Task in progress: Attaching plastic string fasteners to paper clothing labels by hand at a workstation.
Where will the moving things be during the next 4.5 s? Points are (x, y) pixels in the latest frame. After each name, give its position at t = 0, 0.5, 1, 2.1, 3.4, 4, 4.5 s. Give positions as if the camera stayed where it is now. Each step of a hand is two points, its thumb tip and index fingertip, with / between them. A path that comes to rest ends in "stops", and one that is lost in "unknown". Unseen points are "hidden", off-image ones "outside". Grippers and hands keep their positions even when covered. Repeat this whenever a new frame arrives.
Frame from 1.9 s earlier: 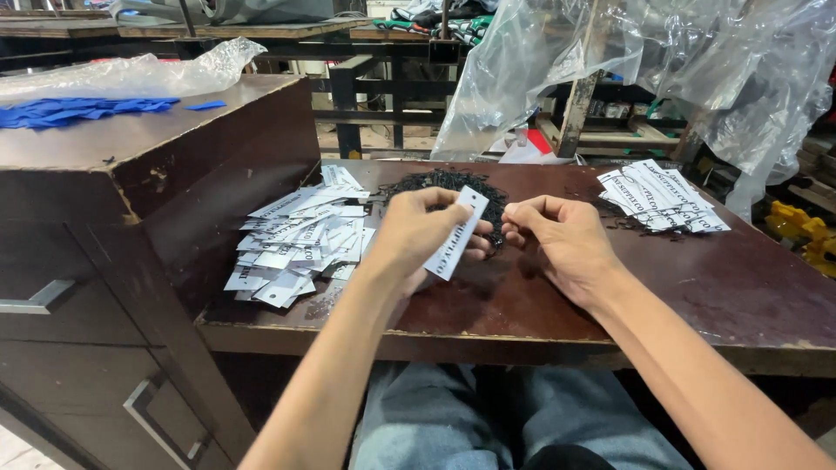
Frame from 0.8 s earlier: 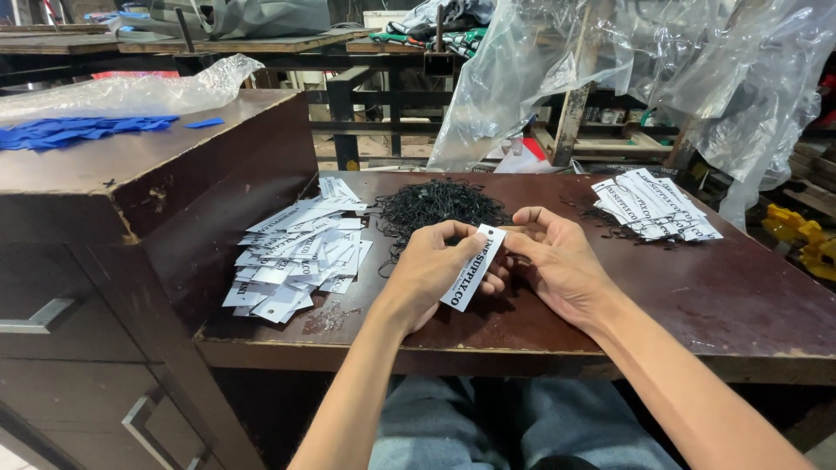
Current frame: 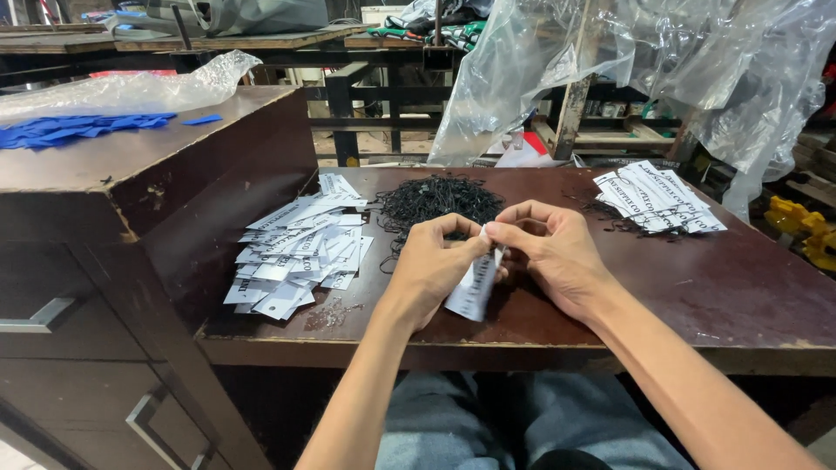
white printed paper label: (475, 278) (499, 268) (495, 262) (464, 261) (434, 213) (406, 201) (382, 199)
black string fastener: (486, 235) (475, 226) (467, 225) (472, 245) (458, 223) (445, 217) (432, 218)
left hand: (502, 245)/(502, 240) (490, 248)/(487, 218) (480, 235)/(467, 226) (456, 235)/(453, 208) (429, 186)/(424, 160) (405, 175)/(395, 150) (379, 169)/(369, 148)
right hand: (485, 230)/(493, 225) (472, 215)/(473, 216) (457, 204)/(458, 208) (479, 264)/(487, 254) (481, 263)/(487, 252) (486, 262)/(492, 252) (489, 263)/(491, 254)

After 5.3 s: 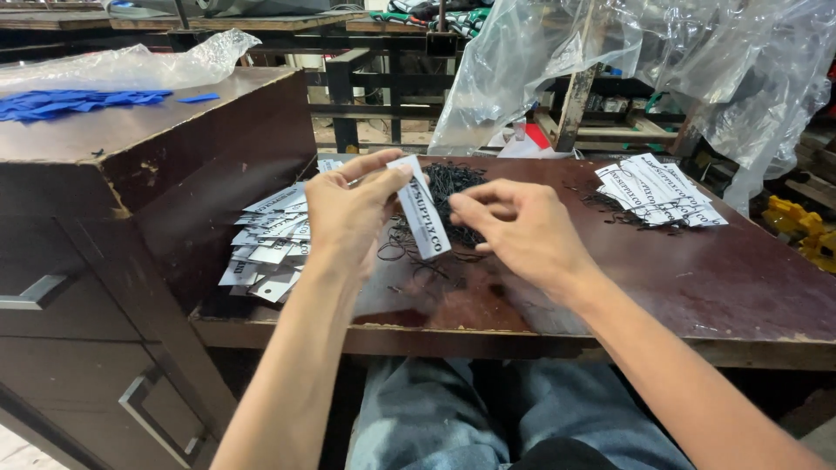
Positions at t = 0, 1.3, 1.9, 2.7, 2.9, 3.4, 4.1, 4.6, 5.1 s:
white printed paper label: (419, 206) (516, 190) (634, 159) (606, 181) hidden hidden hidden hidden hidden
white printed paper label: hidden hidden hidden hidden hidden hidden (364, 185) (406, 174) (448, 215)
black string fastener: (431, 193) (491, 203) hidden hidden hidden hidden hidden hidden hidden
left hand: (418, 167)/(406, 150) (462, 199)/(459, 181) (411, 200)/(407, 193) (382, 202)/(391, 200) (329, 184)/(335, 174) (340, 203)/(344, 190) (338, 155)/(352, 158) (409, 154)/(420, 151) (444, 202)/(450, 189)
right hand: (447, 201)/(448, 201) (518, 186)/(509, 194) (634, 156)/(637, 147) (581, 169)/(580, 164) (547, 198)/(545, 188) (528, 218)/(522, 208) (552, 223)/(545, 213) (541, 228)/(543, 226) (544, 230)/(543, 229)

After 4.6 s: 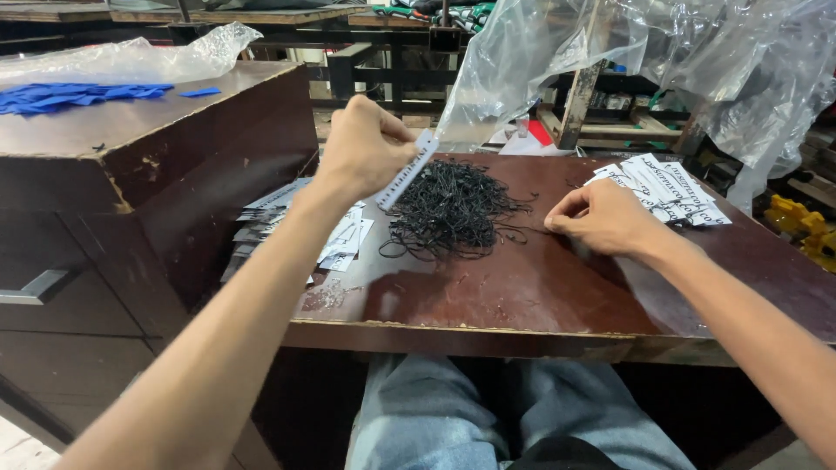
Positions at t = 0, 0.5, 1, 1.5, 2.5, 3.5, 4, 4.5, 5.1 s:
white printed paper label: (408, 170) (449, 212) (441, 207) (477, 232) (484, 233) (486, 251) (491, 249) (493, 266) (470, 255)
black string fastener: (525, 228) (523, 229) (525, 218) (507, 209) (508, 198) (496, 206) (498, 211) (502, 218) (495, 221)
left hand: (411, 150)/(422, 147) (445, 199)/(452, 186) (444, 188)/(449, 163) (483, 208)/(487, 181) (500, 205)/(495, 182) (497, 220)/(489, 199) (497, 220)/(486, 204) (507, 229)/(503, 206) (487, 218)/(483, 191)
right hand: (543, 225)/(545, 224) (546, 227)/(545, 227) (532, 203)/(532, 183) (506, 205)/(497, 196) (504, 198)/(488, 203) (491, 203)/(489, 208) (498, 212)/(492, 194) (509, 217)/(500, 196) (506, 233)/(492, 213)

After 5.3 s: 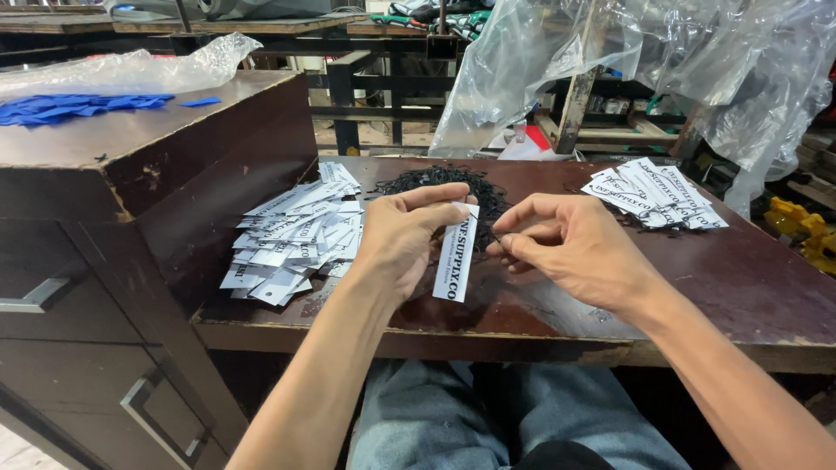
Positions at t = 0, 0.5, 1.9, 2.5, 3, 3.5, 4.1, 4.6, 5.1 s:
white printed paper label: (456, 252) (440, 242) (398, 221) (420, 205) (451, 206) (485, 190) (657, 184) hidden hidden
black string fastener: (486, 228) (475, 225) (462, 224) (466, 232) (455, 210) hidden hidden hidden hidden
left hand: (472, 214)/(467, 191) (455, 203)/(444, 178) (391, 185)/(371, 167) (390, 182)/(385, 174) (414, 186)/(406, 182) (409, 181)/(403, 183) (391, 208)/(399, 211) (335, 185)/(343, 184) (300, 188)/(306, 187)
right hand: (498, 246)/(487, 233) (499, 249)/(488, 242) (540, 262)/(527, 253) (533, 281)/(521, 277) (493, 225)/(494, 212) (516, 222)/(510, 229) (677, 187)/(686, 195) (568, 230)/(562, 233) (549, 229)/(547, 222)

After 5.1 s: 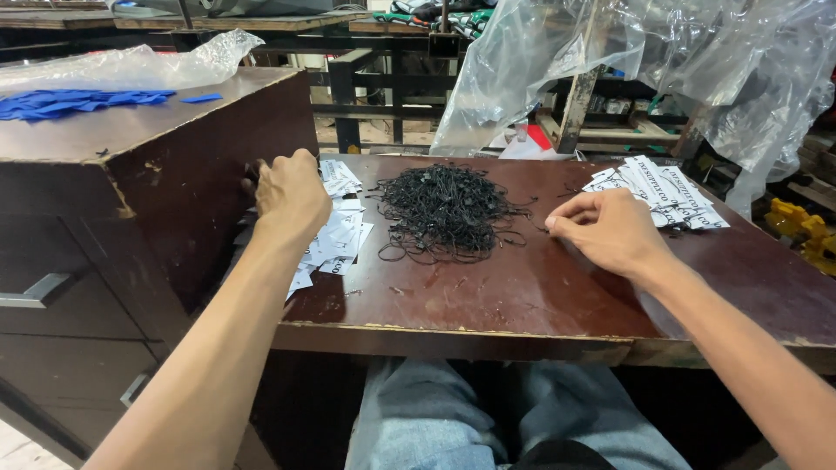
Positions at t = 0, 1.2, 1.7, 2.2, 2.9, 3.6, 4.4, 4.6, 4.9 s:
white printed paper label: hidden hidden hidden (338, 174) (421, 218) (484, 254) (487, 262) (491, 266) (494, 265)
black string fastener: (511, 238) (511, 238) (503, 239) (503, 234) (503, 223) (511, 229) (505, 228) (502, 228) (493, 226)
left hand: (301, 186)/(307, 184) (306, 198)/(296, 172) (295, 180)/(305, 169) (341, 161)/(343, 147) (433, 200)/(432, 184) (501, 227)/(501, 204) (504, 236)/(499, 220) (510, 244)/(505, 220) (498, 248)/(493, 217)
right hand: (550, 228)/(549, 221) (540, 222)/(536, 213) (505, 246)/(496, 235) (504, 223)/(510, 235) (507, 213)/(517, 205) (499, 231)/(507, 201) (507, 232)/(505, 209) (494, 226)/(500, 214) (491, 217)/(485, 218)

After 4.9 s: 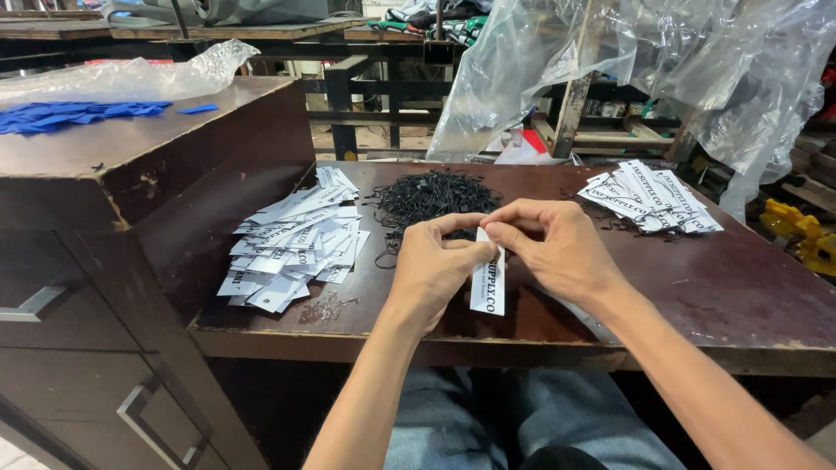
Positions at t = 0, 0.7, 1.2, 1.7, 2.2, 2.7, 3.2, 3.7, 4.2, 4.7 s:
white printed paper label: (489, 272) (495, 270) (480, 279) (457, 270) (430, 248) (423, 219) (422, 203) (405, 196) (399, 193) (439, 201)
black string fastener: (487, 232) (480, 232) (479, 241) (464, 247) (446, 240) (448, 218) (453, 204) (452, 201) (457, 210) (460, 207)
left hand: (492, 255)/(487, 224) (495, 241)/(479, 218) (480, 249)/(472, 223) (458, 242)/(446, 211) (423, 221)/(413, 197) (416, 189)/(405, 167) (416, 173)/(406, 150) (399, 167)/(388, 145) (390, 159)/(370, 143) (430, 165)/(425, 145)
right hand: (485, 225)/(479, 225) (476, 208)/(475, 218) (498, 227)/(491, 236) (474, 253)/(473, 245) (472, 262)/(471, 248) (483, 247)/(478, 235) (491, 234)/(490, 222) (508, 235)/(508, 222) (524, 256)/(523, 241) (499, 243)/(493, 239)

